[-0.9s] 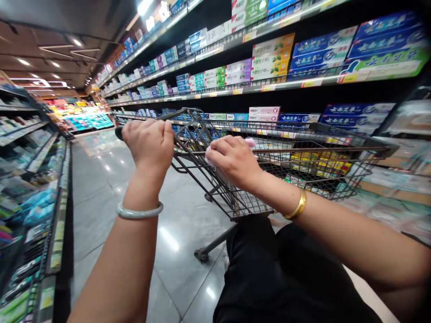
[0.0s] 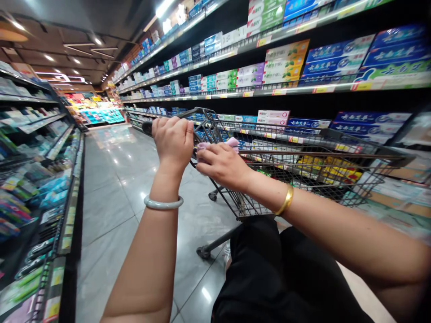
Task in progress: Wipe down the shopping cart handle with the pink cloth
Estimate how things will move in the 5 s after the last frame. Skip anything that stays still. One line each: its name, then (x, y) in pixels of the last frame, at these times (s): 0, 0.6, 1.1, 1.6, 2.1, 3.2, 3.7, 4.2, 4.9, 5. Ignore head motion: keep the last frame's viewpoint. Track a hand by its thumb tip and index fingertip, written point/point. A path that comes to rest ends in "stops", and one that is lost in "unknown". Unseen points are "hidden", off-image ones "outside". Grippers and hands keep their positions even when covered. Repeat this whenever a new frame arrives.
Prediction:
pink cloth: (219, 146) (222, 146) (231, 145) (230, 159) (235, 170) (228, 166) (234, 175) (239, 185) (234, 184) (236, 187)
dark metal shopping cart: (263, 166) (262, 165) (261, 165) (260, 165) (261, 164) (258, 173) (255, 172) (257, 172) stops
left hand: (192, 122)/(188, 137) (193, 121)/(189, 137) (193, 121)/(190, 137) (193, 121)/(192, 136) (194, 121)/(190, 137) (193, 118)/(189, 125) (198, 119)/(191, 133) stops
right hand: (200, 166)/(198, 165) (201, 168)/(197, 167) (204, 169)/(201, 167) (211, 178)/(206, 179) (216, 188)/(212, 188) (218, 179)/(213, 177) (221, 186)/(217, 185) (224, 195)/(220, 194) (223, 192)/(219, 190) (224, 197)/(220, 195)

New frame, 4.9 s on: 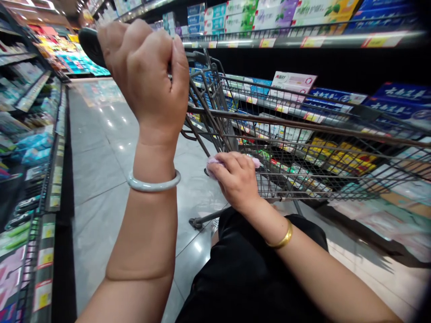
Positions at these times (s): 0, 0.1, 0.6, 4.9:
pink cloth: (230, 163) (233, 168) (237, 177) (191, 170)
left hand: (180, 39)/(173, 72) (180, 42)/(174, 74) (179, 42)/(163, 74) unknown
right hand: (215, 172)/(210, 169) (216, 177)/(211, 175) (222, 184)/(217, 180) (189, 173)/(185, 161)

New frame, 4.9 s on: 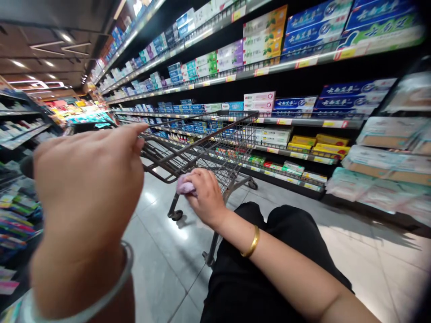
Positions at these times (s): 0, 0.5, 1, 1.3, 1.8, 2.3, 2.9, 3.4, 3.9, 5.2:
pink cloth: (185, 186) (150, 168) (159, 163) (175, 166) (201, 151) (229, 124) (244, 133) (258, 140) (264, 125) (263, 130)
dark metal shopping cart: hidden (184, 155) (170, 156) (152, 166) (128, 165) (155, 151) (191, 124) (207, 132) (246, 129) (254, 120)
right hand: (184, 188)/(180, 181) (153, 177)/(147, 166) (165, 168)/(153, 161) (180, 167)/(167, 159) (200, 138)/(196, 125) (229, 114)/(233, 98) (242, 130)/(246, 121) (252, 138)/(256, 128) (264, 129)/(268, 122) (258, 130)/(260, 121)

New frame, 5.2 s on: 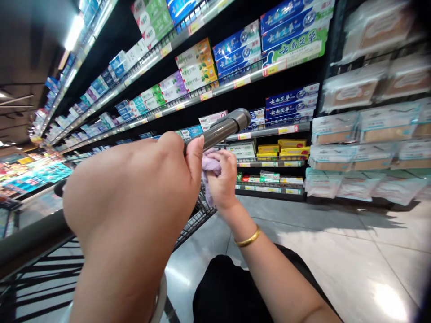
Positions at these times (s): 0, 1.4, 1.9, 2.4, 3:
pink cloth: (210, 169) (202, 194) (204, 196) (218, 192) (210, 179)
dark metal shopping cart: (138, 206) hidden hidden hidden (148, 208)
right hand: (205, 169)/(202, 160) (203, 199)/(200, 189) (202, 196)/(202, 191) (219, 182)/(222, 176) (210, 177)/(213, 169)

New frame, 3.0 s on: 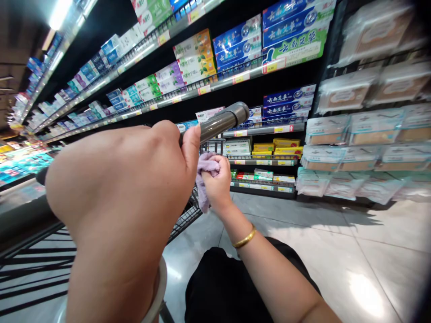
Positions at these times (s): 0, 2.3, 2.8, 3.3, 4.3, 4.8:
pink cloth: (205, 174) (177, 173) (149, 201) (155, 200) (187, 188) (184, 197)
dark metal shopping cart: (141, 197) hidden hidden (135, 216) (84, 240) (85, 250)
right hand: (205, 171)/(208, 164) (173, 175)/(171, 163) (159, 188)/(146, 175) (165, 189)/(152, 183) (180, 196)/(174, 188) (185, 203)/(177, 197)

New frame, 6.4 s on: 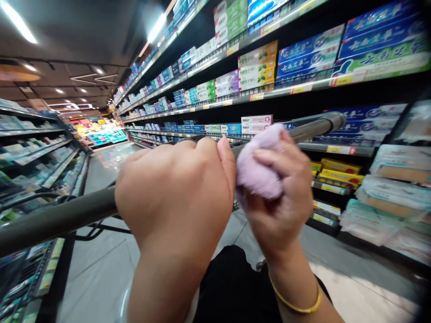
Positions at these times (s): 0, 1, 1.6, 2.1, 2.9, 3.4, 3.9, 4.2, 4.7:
pink cloth: (259, 166) (321, 170) (314, 176) (325, 167) (313, 171) (287, 181) (298, 183) (295, 188) (234, 220)
dark metal shopping cart: (192, 184) (151, 205) (137, 216) (135, 214) (144, 214) (138, 212) (144, 214) (154, 236) (155, 238)
left hand: (222, 144)/(211, 171) (264, 152)/(246, 165) (252, 153)/(238, 163) (246, 150)/(232, 164) (244, 145)/(227, 161) (246, 146)/(227, 160) (245, 156)/(227, 162) (153, 181)/(141, 200) (145, 187)/(144, 206)
right hand: (254, 175)/(259, 152) (289, 140)/(276, 143) (284, 140)/(272, 137) (297, 125)/(292, 125) (307, 136)/(289, 125) (287, 161)/(269, 136) (294, 151)/(275, 136) (280, 157)/(267, 147) (214, 183)/(202, 169)

